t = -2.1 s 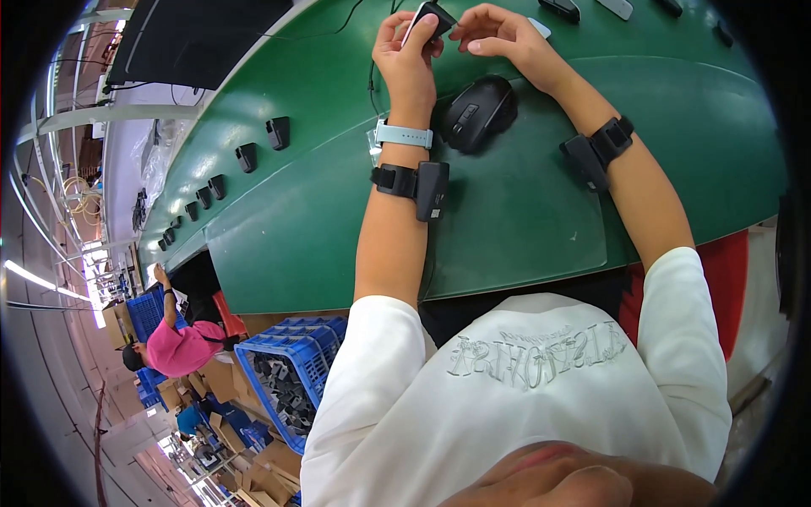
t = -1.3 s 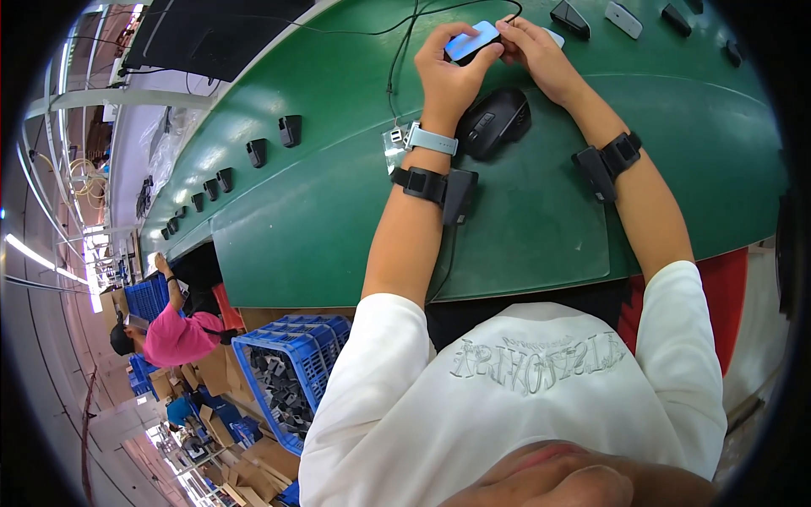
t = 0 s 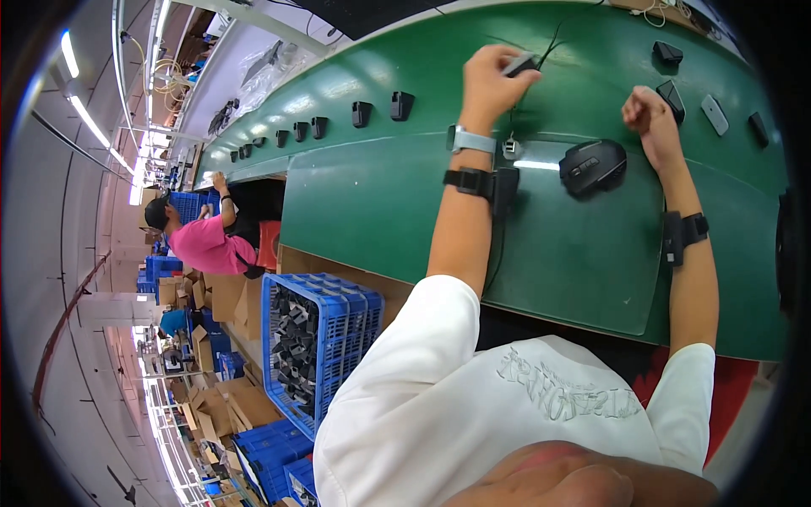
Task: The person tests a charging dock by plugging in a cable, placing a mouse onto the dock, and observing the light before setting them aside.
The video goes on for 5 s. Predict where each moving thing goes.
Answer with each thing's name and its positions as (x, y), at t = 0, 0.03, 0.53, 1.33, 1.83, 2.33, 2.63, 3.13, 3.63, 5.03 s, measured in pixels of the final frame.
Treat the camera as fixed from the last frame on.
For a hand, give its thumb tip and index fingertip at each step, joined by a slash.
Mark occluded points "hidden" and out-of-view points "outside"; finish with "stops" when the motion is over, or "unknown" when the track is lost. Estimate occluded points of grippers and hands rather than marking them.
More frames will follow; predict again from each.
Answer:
black wireless mouse: (592, 167) (592, 167) (592, 167) (592, 167) (592, 167) (592, 167) (592, 167) (592, 167) (592, 167) (610, 87)
black charging dock with light-up base: (520, 65) (505, 60) (431, 90) stops
black charging dock with light-up base: (665, 110) (665, 110) (665, 110) (584, 59) (587, 92) (588, 95) (588, 97) (584, 97) (589, 87) (588, 94)
thin black charging cable: (558, 44) (563, 47) (550, 131) (597, 122) (619, 97) (613, 103) (611, 107) (606, 105) (535, 64) (558, 59)
left hand: (540, 75)/(520, 59) (517, 68)/(498, 61) (545, 43)/(533, 36) (590, 70)/(571, 44) (607, 117)/(593, 81) (604, 121)/(597, 85) (604, 121)/(597, 87) (607, 112)/(600, 94) (605, 105)/(586, 80) (605, 107)/(600, 78)
right hand: (638, 88)/(643, 110) (632, 90)/(638, 113) (590, 121)/(587, 111) (608, 98)/(602, 88) (627, 96)/(616, 81) (618, 104)/(614, 100) (616, 108)/(613, 104) (610, 111)/(610, 107) (625, 98)/(632, 85) (603, 110)/(625, 66)

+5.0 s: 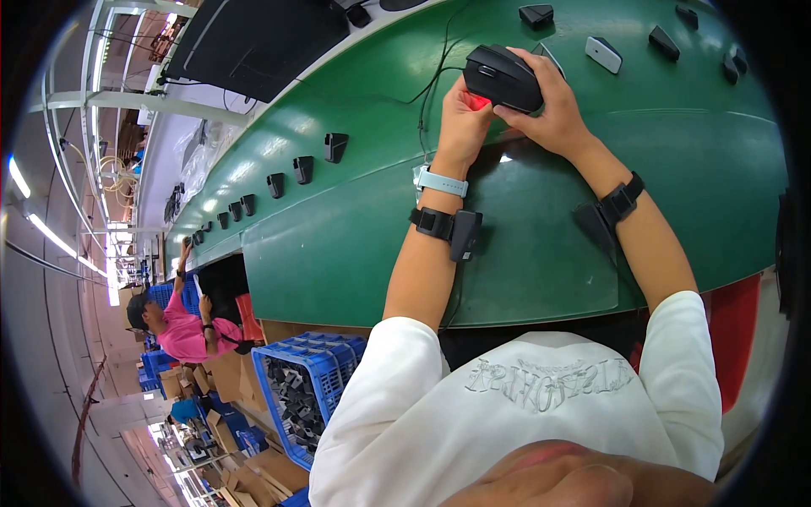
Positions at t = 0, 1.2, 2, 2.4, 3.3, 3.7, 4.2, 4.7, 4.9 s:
black wireless mouse: (503, 79) (509, 145) (516, 166) stops
black charging dock with light-up base: (478, 99) (459, 84) (483, 93) (487, 92) (491, 93) (501, 92) (513, 93) stops
thin black charging cable: (446, 70) (452, 35) (500, 45) (495, 34) (497, 34) (508, 35) (523, 38) stops
left hand: (507, 100)/(495, 71) (480, 78)/(460, 71) (505, 85)/(492, 83) (511, 91)/(492, 83) (518, 99)/(495, 84) (522, 100)/(499, 79) (526, 108)/(507, 74) stops
right hand: (504, 104)/(513, 50) (539, 148)/(497, 122) (519, 82)/(506, 78) (515, 86)/(500, 71) (520, 82)/(501, 70) (521, 79)/(507, 72) (520, 81)/(515, 77) stops

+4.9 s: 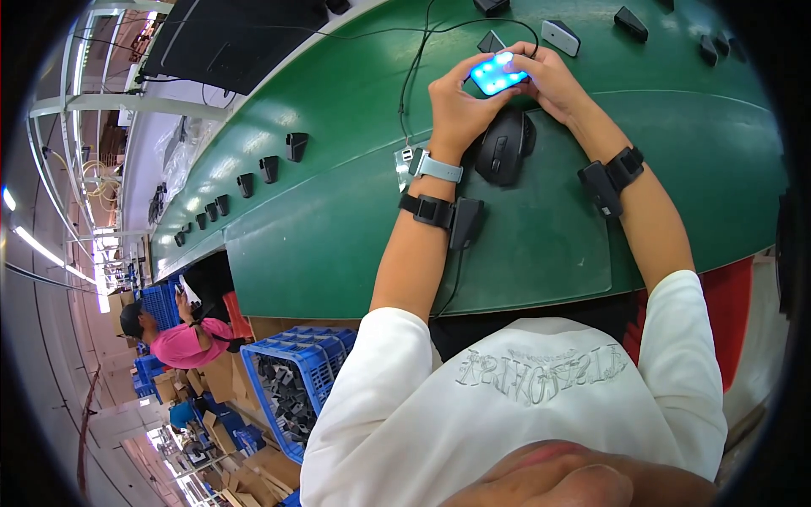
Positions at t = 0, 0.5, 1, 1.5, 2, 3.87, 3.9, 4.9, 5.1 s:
black charging dock with light-up base: (498, 74) (496, 74) (494, 76) (482, 72) (471, 73) (299, 149) stops
black charging dock with light-up base: (490, 42) (490, 42) (490, 42) (490, 42) (490, 42) (483, 64) (485, 67) (487, 78) (461, 77)
thin black charging cable: (507, 19) (507, 19) (505, 21) (495, 17) (493, 28) (491, 29) (492, 31) (495, 33) (479, 30)
left hand: (516, 89)/(493, 57) (513, 89)/(491, 60) (513, 92)/(491, 62) (498, 79)/(484, 61) (507, 81)/(482, 52) (506, 82)/(486, 56) (507, 83)/(484, 56) (499, 91)/(483, 65) (485, 89)/(469, 60)
right hand: (506, 60)/(501, 57) (506, 62)/(502, 60) (503, 63)/(498, 60) (500, 59)/(494, 57) (508, 47)/(504, 55) (523, 46)/(515, 46) (523, 47)/(516, 47) (517, 56)/(512, 56) (505, 56)/(500, 57)

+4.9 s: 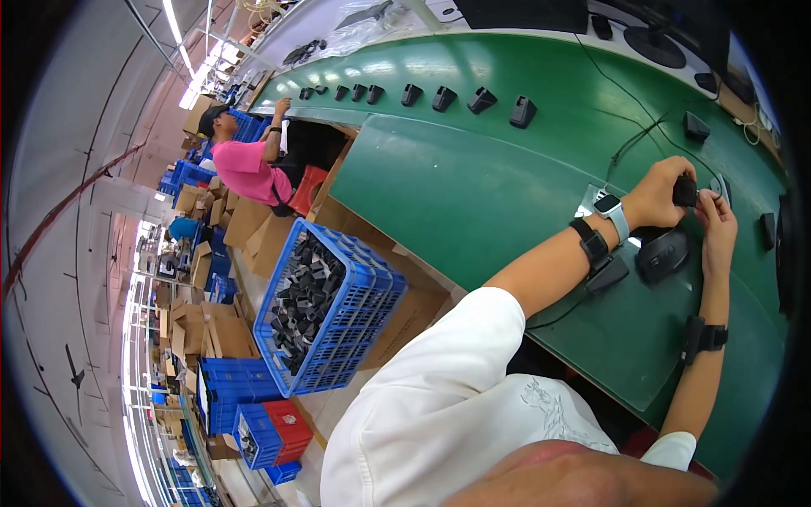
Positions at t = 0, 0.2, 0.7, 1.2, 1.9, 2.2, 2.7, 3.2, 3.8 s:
black wireless mouse: (661, 256) (661, 256) (661, 256) (661, 256) (660, 238) (671, 228) (686, 198) (702, 185) (713, 193)
black charging dock with light-up base: (684, 191) (670, 174) (672, 180) (672, 182) (677, 158) (679, 152) (655, 140) (679, 158) (683, 165)
thin black charging cable: (703, 162) (698, 151) (708, 159) (704, 157) (666, 109) (657, 113) (620, 103) (653, 114) (651, 104)
left hand: (683, 207)/(688, 181) (677, 197)/(684, 168) (674, 196)/(689, 173) (673, 193)/(686, 172) (669, 147)/(672, 138) (669, 138)/(686, 146) (649, 124)/(657, 131) (671, 136)/(689, 142) (675, 159)/(677, 144)
right hand: (706, 192)/(701, 188) (701, 185)/(695, 182) (695, 188)/(691, 188) (690, 187)/(687, 184) (660, 245)/(677, 209) (666, 241)/(681, 202) (703, 203)/(698, 163) (722, 192)/(726, 174) (721, 187)/(712, 175)

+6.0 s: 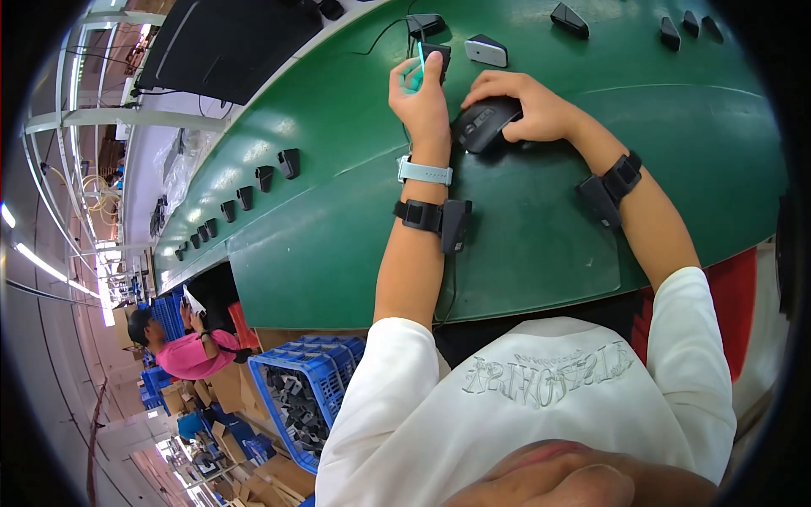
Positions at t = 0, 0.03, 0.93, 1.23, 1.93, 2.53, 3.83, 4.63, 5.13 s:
black wireless mouse: (488, 124) (489, 128) (503, 155) stops
black charging dock with light-up base: (432, 63) (432, 63) (471, 70) (473, 71) (474, 71) (481, 77) (311, 152) stops
black charging dock with light-up base: (426, 25) (426, 25) (426, 25) (426, 25) (426, 25) (426, 25) (431, 30) (470, 73) (468, 84)
thin black charging cable: (411, 20) (409, 20) (470, 14) (471, 14) (475, 15) (488, 22) (471, 58) (486, 26) (487, 42)
left hand: (434, 54)/(423, 60) (438, 54)/(425, 59) (482, 72)/(465, 65) (485, 73)/(466, 64) (485, 75)/(465, 64) (495, 84)/(476, 69) (425, 40)/(420, 19) (441, 67)/(453, 58) (446, 79)/(444, 72)
right hand: (515, 130)/(474, 108) (516, 133)/(474, 112) (491, 59)/(477, 54) (493, 58)/(477, 57) (493, 58)/(477, 58) (494, 52)/(496, 67) (489, 86)/(487, 89) (492, 67)/(488, 64) (490, 77)/(489, 74)

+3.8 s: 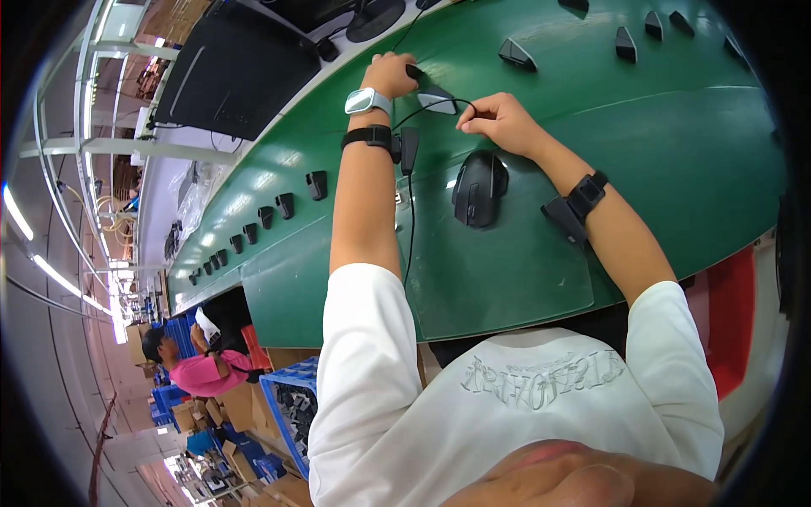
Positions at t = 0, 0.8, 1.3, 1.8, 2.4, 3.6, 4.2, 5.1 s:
black wireless mouse: (480, 189) (480, 189) (480, 189) (480, 189) (480, 189) (470, 90) (449, 109) (472, 176)
black charging dock with light-up base: (413, 72) (435, 123) (434, 132) (438, 133) (408, 126) (433, 118) (429, 136) (417, 125)
thin black charging cable: (446, 100) (457, 68) (458, 84) (456, 84) (381, 79) (411, 84) (385, 99) (434, 70)
left hand: (412, 80)/(407, 59) (418, 113)/(430, 102) (423, 123)/(423, 116) (419, 116)/(428, 116) (402, 117)/(415, 105) (452, 119)/(428, 95) (452, 127)/(449, 104) (445, 113)/(424, 112)
right hand: (465, 125)/(463, 127) (465, 108)/(461, 104) (463, 117)/(463, 113) (463, 119)/(463, 116) (513, 169)/(456, 156) (466, 90)/(460, 70) (451, 142)/(459, 71) (492, 185)/(461, 156)

